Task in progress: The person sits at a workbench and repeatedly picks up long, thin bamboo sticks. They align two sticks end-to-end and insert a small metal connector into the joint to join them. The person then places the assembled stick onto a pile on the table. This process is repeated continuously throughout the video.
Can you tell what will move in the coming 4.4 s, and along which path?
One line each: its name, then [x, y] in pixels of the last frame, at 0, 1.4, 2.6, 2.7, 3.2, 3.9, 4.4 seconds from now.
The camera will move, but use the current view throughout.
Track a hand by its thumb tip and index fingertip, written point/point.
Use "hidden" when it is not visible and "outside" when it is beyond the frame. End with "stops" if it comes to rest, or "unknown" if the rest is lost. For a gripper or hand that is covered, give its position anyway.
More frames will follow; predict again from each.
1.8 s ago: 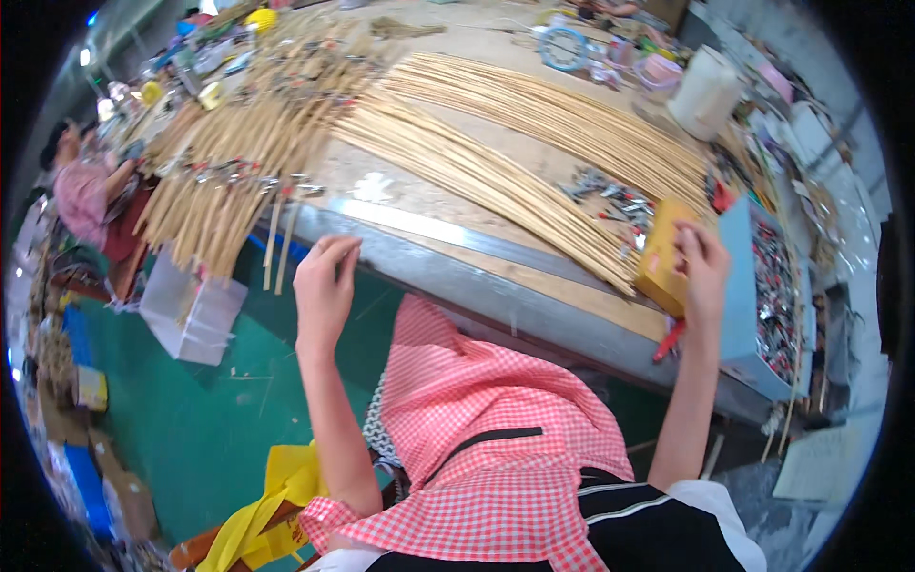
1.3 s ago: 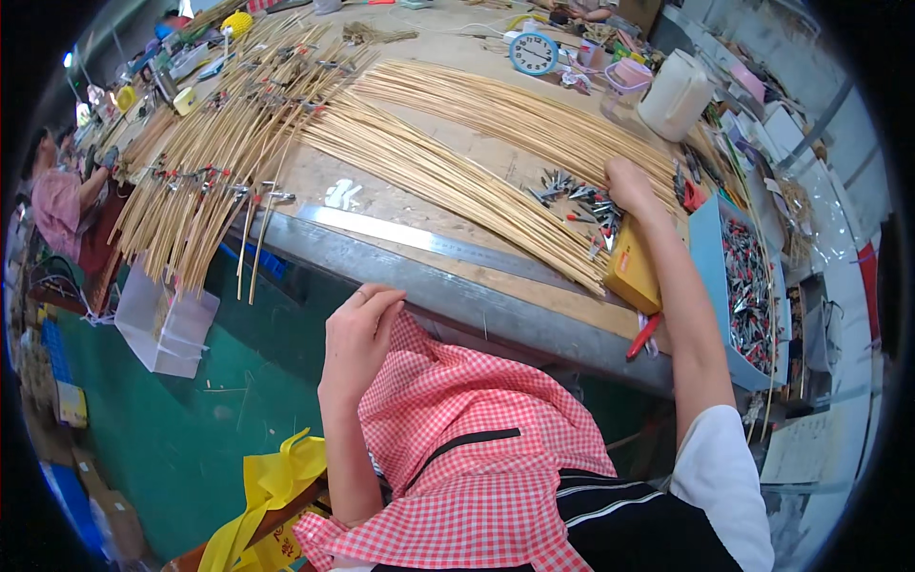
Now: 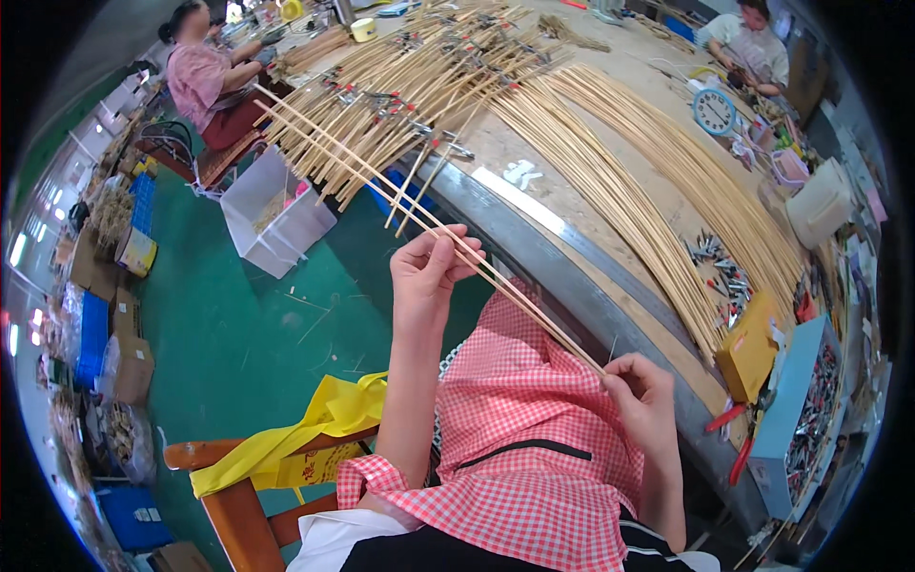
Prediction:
pair of thin bamboo sticks: [450, 240] [452, 230] [464, 245] [465, 248] [464, 246] [461, 248] [462, 256]
left hand: [442, 236]/[460, 226] [451, 231]/[469, 220] [451, 243]/[462, 230] [450, 243]/[461, 231] [447, 242]/[457, 230] [458, 246]/[468, 229] [452, 248]/[464, 232]

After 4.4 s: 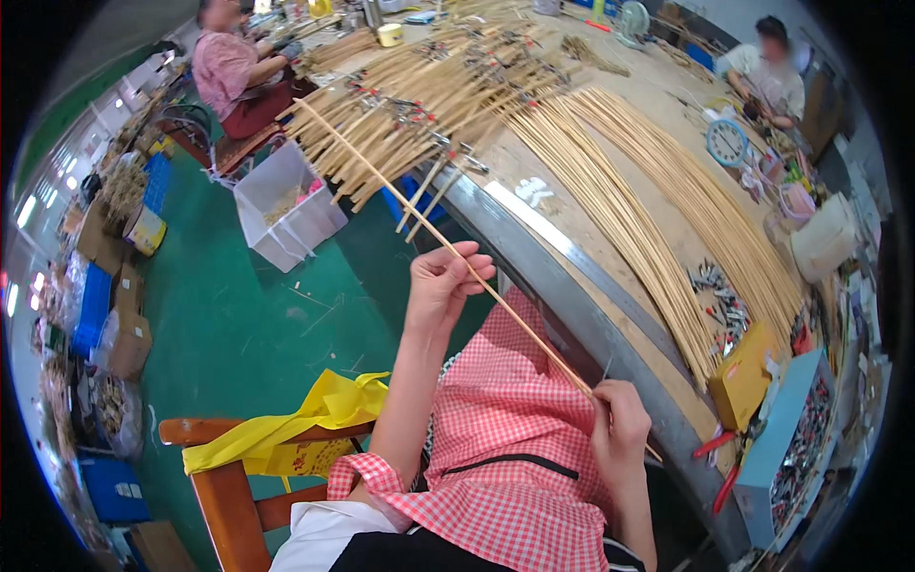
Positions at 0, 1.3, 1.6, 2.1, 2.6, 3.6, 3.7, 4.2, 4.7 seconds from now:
pair of thin bamboo sticks: [469, 266] [484, 296] [492, 293] [477, 247] [481, 260] [707, 306] [739, 303] [745, 318] [717, 253]
left hand: [460, 258]/[472, 243] [450, 254]/[461, 245] [465, 258]/[475, 248] [497, 270]/[507, 257] [499, 270]/[507, 265] [634, 355]/[646, 329] [673, 352]/[688, 331] [655, 355]/[666, 347] [605, 318]/[614, 309]
right hand: [598, 402]/[600, 396] [727, 370]/[728, 368] [727, 418]/[728, 424] [631, 413]/[633, 417] [614, 420]/[617, 413] [694, 325]/[692, 314] [734, 307]/[735, 291] [694, 348]/[695, 342] [647, 295]/[642, 300]

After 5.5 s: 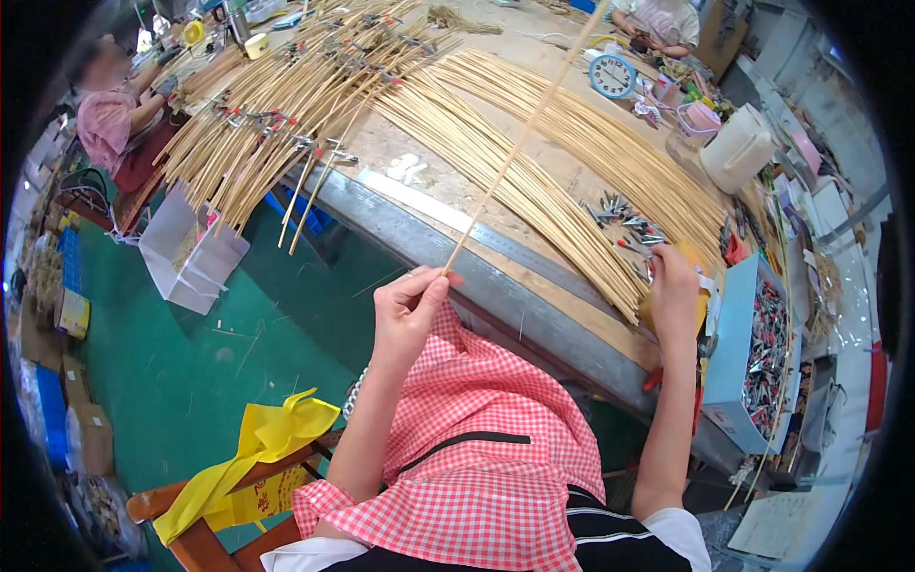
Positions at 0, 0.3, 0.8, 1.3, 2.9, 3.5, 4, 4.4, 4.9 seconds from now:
pair of thin bamboo sticks: [500, 174] [532, 198] [548, 214] [568, 218] [569, 314] [514, 292] [482, 255] [512, 300] [524, 310]
red-tipped metal clip: hidden [545, 296] [524, 304] [528, 310] hidden hidden hidden hidden hidden
left hand: [446, 280]/[456, 281] [464, 291]/[472, 289] [477, 298]/[486, 293] [478, 309]/[488, 308] [486, 338]/[487, 326] [470, 316]/[476, 319] [442, 287]/[451, 288] [482, 315]/[486, 308] [491, 322]/[497, 315]
right hand: [657, 266]/[650, 252] [555, 294]/[542, 272] [527, 293]/[517, 277] [538, 294]/[534, 266] [576, 307]/[571, 301] [544, 285]/[536, 280] [613, 200]/[617, 190] [531, 327]/[518, 305] [527, 334]/[516, 313]

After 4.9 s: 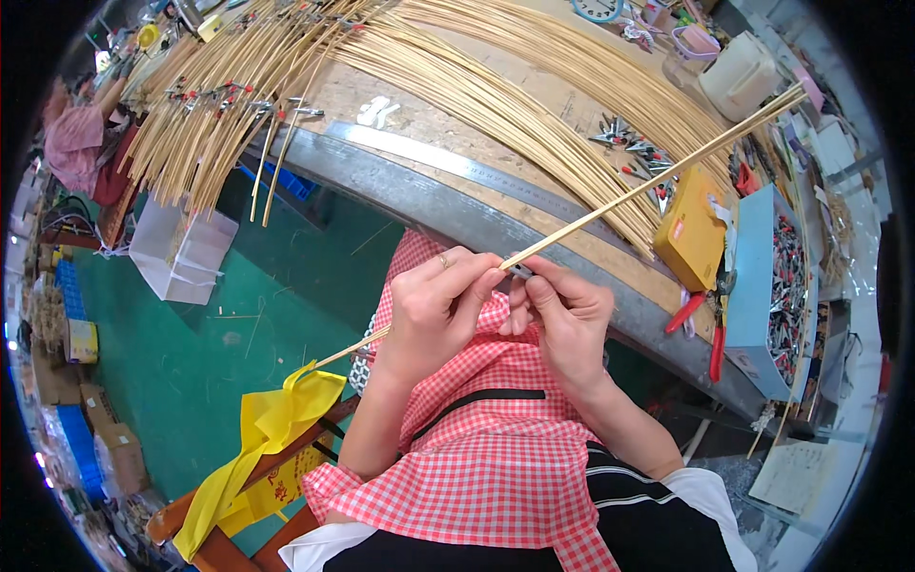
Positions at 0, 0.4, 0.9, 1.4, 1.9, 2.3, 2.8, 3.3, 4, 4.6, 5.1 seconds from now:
pair of thin bamboo sticks: [526, 253] [529, 260] [531, 278] [520, 281] [526, 301] [490, 280] [469, 253] [491, 262] [485, 295] [581, 315] [504, 197]
red-tipped metal clip: hidden hidden hidden [362, 327] [370, 316] [334, 333] [311, 347] [326, 346] [298, 323] [425, 356] [326, 219]
grey metal clip: [520, 272] [528, 287] [488, 315] hidden hidden hidden hidden hidden [385, 312] [622, 322] [628, 236]
grey metal clip: hidden hidden hidden hidden hidden hidden [611, 128] [502, 277] [523, 306] [763, 289] [759, 268]
left hand: [489, 270]/[496, 262] [496, 276]/[502, 274] [483, 274]/[491, 241] [496, 292]/[503, 274] [503, 299]/[511, 286] [479, 284]/[484, 283] [465, 256]/[469, 256] [486, 261]/[489, 257] [506, 293]/[507, 292] [302, 227]/[309, 208] [307, 231]/[306, 211]
right hand: [533, 280]/[518, 257] [552, 272]/[543, 244] [531, 275]/[522, 269] [519, 294]/[513, 280] [547, 305]/[543, 292] [570, 252]/[556, 238] [620, 130]/[616, 118] [521, 293]/[505, 269] [562, 288]/[558, 270] [794, 267]/[785, 259] [774, 257]/[765, 244]

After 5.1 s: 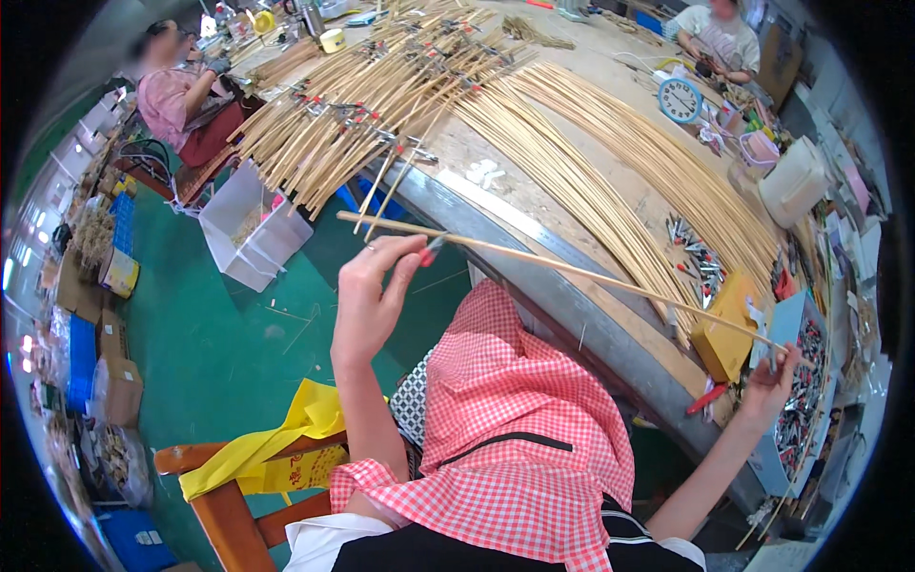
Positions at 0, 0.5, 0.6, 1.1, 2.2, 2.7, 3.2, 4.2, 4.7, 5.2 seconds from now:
pair of thin bamboo sticks: [579, 272] [599, 272] [590, 292] hidden hidden hidden hidden hidden hidden hidden
red-tipped metal clip: [430, 252] [459, 251] [454, 282] [404, 196] hidden hidden hidden hidden hidden hidden
grey metal clip: [671, 320] [720, 343] [726, 362] hidden hidden hidden hidden hidden hidden hidden
grey metal clip: [772, 357] [799, 382] [803, 387] hidden hidden hidden hidden hidden hidden hidden
left hand: [418, 256]/[421, 241] [419, 262]/[405, 226] [427, 266]/[416, 232] [357, 208]/[355, 202] [492, 308]/[486, 294] [486, 289]/[483, 298] [491, 284]/[496, 291] [503, 294]/[505, 296] [517, 302]/[504, 303] [534, 337]/[528, 330]
right hand: [795, 357]/[789, 345] [808, 381]/[806, 365] [812, 387]/[810, 370] [811, 380]/[810, 359] [774, 349]/[770, 333] [569, 390]/[574, 372] [550, 389]/[556, 363] [558, 362]/[558, 362] [510, 474]/[508, 468] [508, 463]/[506, 456]

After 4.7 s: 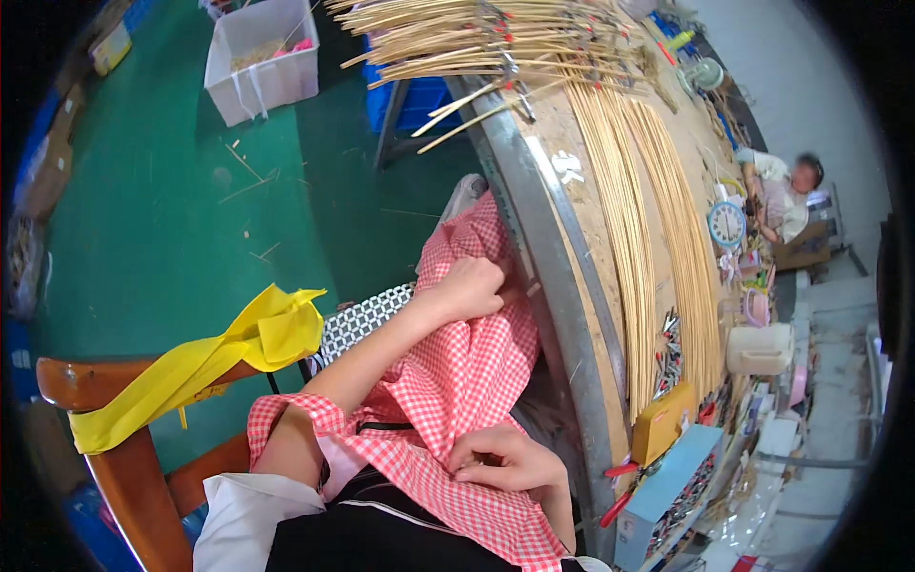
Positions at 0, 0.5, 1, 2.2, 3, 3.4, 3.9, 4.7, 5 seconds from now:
left hand: [507, 294]/[491, 287] [494, 331]/[490, 320] [486, 328]/[485, 317] [468, 319]/[471, 311] [448, 327]/[444, 316] [455, 316]/[450, 304] [451, 310]/[444, 301] [433, 322]/[425, 313] [441, 320]/[433, 311]
right hand: [458, 479]/[453, 470] [456, 465]/[453, 455] [458, 460]/[453, 452] [454, 451]/[449, 442] [453, 449]/[446, 438] [454, 447]/[446, 439] [445, 431]/[438, 420] [458, 431]/[453, 424] [467, 423]/[461, 409]

